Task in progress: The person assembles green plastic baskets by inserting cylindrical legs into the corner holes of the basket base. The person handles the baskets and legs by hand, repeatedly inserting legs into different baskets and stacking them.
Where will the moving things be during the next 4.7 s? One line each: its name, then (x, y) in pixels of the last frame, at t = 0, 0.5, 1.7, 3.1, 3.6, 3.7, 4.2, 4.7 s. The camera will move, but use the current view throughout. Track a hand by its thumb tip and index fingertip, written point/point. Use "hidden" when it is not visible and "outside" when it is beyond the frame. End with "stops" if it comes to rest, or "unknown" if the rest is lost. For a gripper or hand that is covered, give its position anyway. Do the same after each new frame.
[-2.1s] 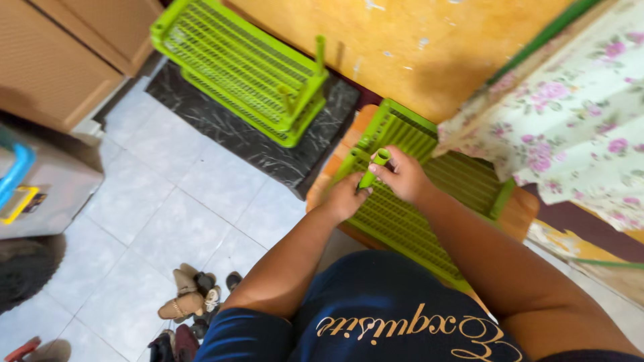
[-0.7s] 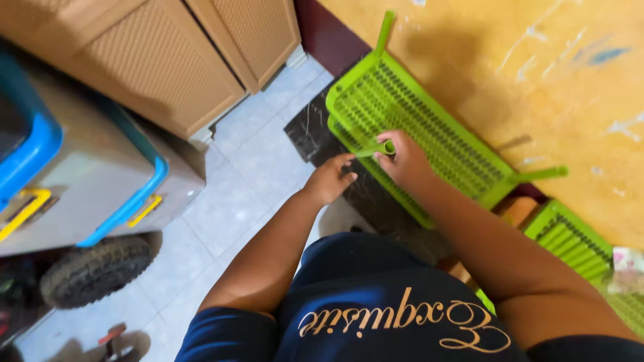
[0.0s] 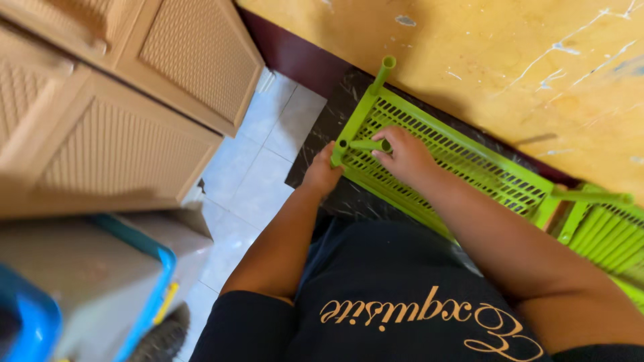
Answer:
green cylindrical plastic leg: (368, 146) (367, 149) (364, 151) (366, 161) (367, 159) (368, 161) (367, 156) (353, 125)
left hand: (342, 169)/(331, 141) (348, 158)/(355, 134) (357, 155)/(360, 143) (356, 158)/(362, 141) (356, 157)/(362, 141) (356, 157)/(360, 144) (358, 152)/(350, 135) (401, 195)/(390, 192)
right hand: (375, 155)/(377, 139) (366, 147)/(371, 133) (360, 141)/(370, 127) (363, 150)/(365, 137) (362, 149)/(365, 128) (364, 149)/(364, 137) (359, 142)/(372, 131) (440, 206)/(451, 195)

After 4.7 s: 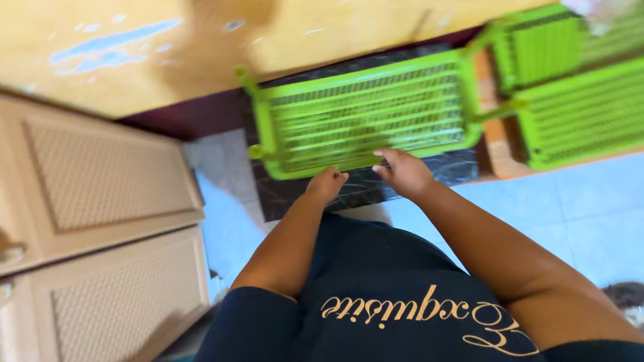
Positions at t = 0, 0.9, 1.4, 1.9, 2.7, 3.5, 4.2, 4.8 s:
green slotted plastic basket: (589, 113) (589, 113) (589, 113) (589, 113) (598, 112) (636, 107) (627, 89) (508, 146)
left hand: (346, 176)/(338, 179) (551, 198)/(537, 183) (574, 167)/(559, 155) (568, 128)/(547, 122) (521, 144)/(500, 134) (513, 144)/(505, 143) (502, 167)/(493, 161) (391, 240)/(379, 237)
right hand: (375, 169)/(378, 151) (635, 252)/(633, 241) outside outside outside outside outside outside

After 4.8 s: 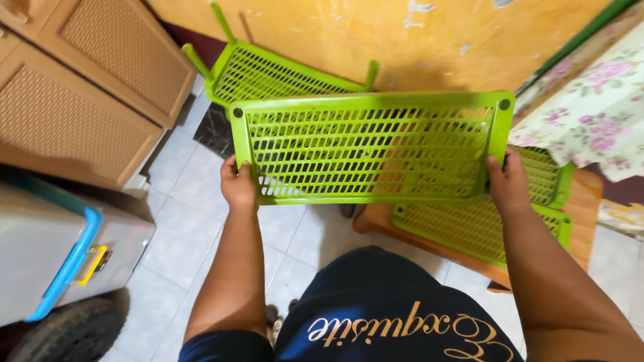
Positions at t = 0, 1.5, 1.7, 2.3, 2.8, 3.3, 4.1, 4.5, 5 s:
green slotted plastic basket: (370, 148) (295, 59) (296, 57) (298, 62) (299, 62) (294, 62) (292, 75) stops
left hand: (245, 162)/(240, 156) (146, 32)/(156, 28) (156, 20)/(164, 19) (192, 26)/(185, 10) (278, 67)/(281, 48) (348, 126)/(372, 119) (345, 136)/(369, 132) (348, 135)/(370, 133) (349, 132)/(368, 128)
right hand: (490, 160)/(497, 149) (404, 98)/(407, 92) (400, 101)/(406, 97) (405, 107)/(409, 107) (399, 105)/(402, 105) (398, 107)/(403, 105) (408, 91)/(407, 80) (417, 94)/(412, 95) (389, 129)/(389, 135)

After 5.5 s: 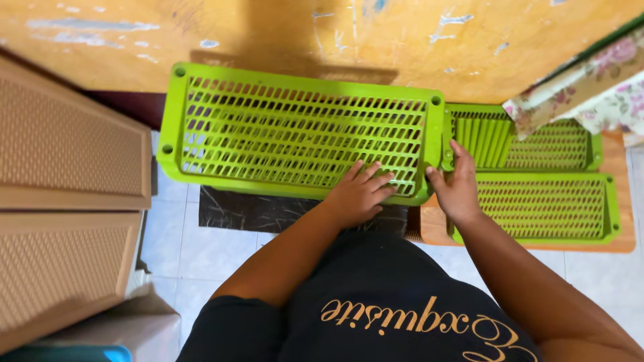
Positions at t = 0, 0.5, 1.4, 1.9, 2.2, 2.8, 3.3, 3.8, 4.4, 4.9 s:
green slotted plastic basket: (302, 135) (291, 136) (291, 128) (304, 134) (298, 126) (279, 130) (279, 130) (268, 124) (295, 128) (289, 125)
left hand: (378, 210)/(395, 189) (303, 190)/(304, 168) (195, 98)/(183, 70) (212, 92)/(207, 74) (197, 116)/(195, 93) (193, 174)/(191, 158) (193, 172)/(193, 156) (187, 162)/(194, 139) (193, 85)/(204, 75) (195, 93)/(198, 81)
right hand: (430, 169)/(453, 142) (335, 170)/(330, 150) (194, 93)/(180, 70) (195, 100)/(184, 80) (186, 112)/(177, 88) (163, 183)/(141, 142) (161, 178)/(139, 145) (165, 175)/(150, 145) (175, 174)/(158, 146) (165, 84)/(162, 73)

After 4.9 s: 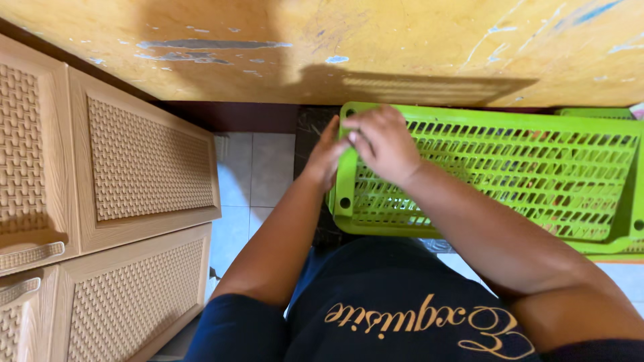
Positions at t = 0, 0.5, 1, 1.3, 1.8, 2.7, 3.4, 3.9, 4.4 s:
green slotted plastic basket: (491, 178) (479, 178) (483, 179) (493, 178) (484, 178) (468, 192) (473, 192) (476, 192) (501, 188)
left hand: (357, 136)/(337, 115) (363, 149)/(347, 121) (363, 152)/(347, 126) (362, 152)/(348, 126) (343, 194)/(338, 176) (341, 222)/(342, 191) (339, 222)/(344, 193) (342, 223)/(351, 196) (367, 200)/(372, 173)
right hand: (351, 136)/(346, 125) (329, 109)/(344, 120) (332, 105)/(348, 119) (335, 101)/(347, 104) (345, 180)/(337, 166) (334, 240)/(320, 201) (332, 240)/(318, 198) (337, 237)/(319, 197) (418, 227)/(408, 199)

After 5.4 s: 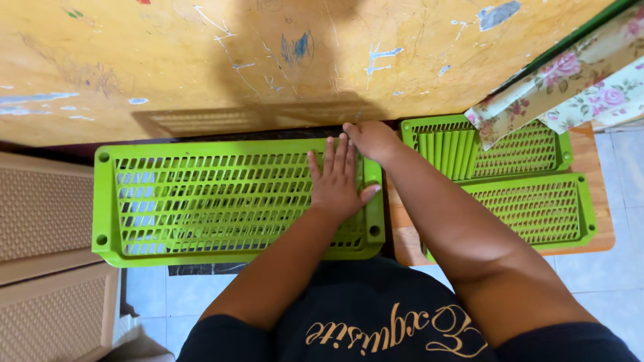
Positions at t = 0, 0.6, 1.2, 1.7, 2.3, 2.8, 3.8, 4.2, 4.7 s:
green slotted plastic basket: (240, 201) (244, 199) (248, 197) (244, 213) (252, 196) (250, 199) (256, 218) stops
left hand: (379, 186)/(349, 141) (380, 184)/(352, 140) (384, 185)/(359, 142) (405, 203)/(402, 169) (402, 222)/(410, 210) (400, 230)/(410, 218) (454, 292)/(464, 268) (481, 331)/(517, 317) (497, 300)/(510, 296)
right hand: (345, 126)/(354, 142) (350, 125)/(357, 142) (375, 125)/(379, 117) (386, 200)/(386, 186) (370, 208)/(371, 192) (368, 214)/(373, 196) (424, 270)/(430, 251) (498, 325)/(493, 314) (528, 320)/(524, 317)

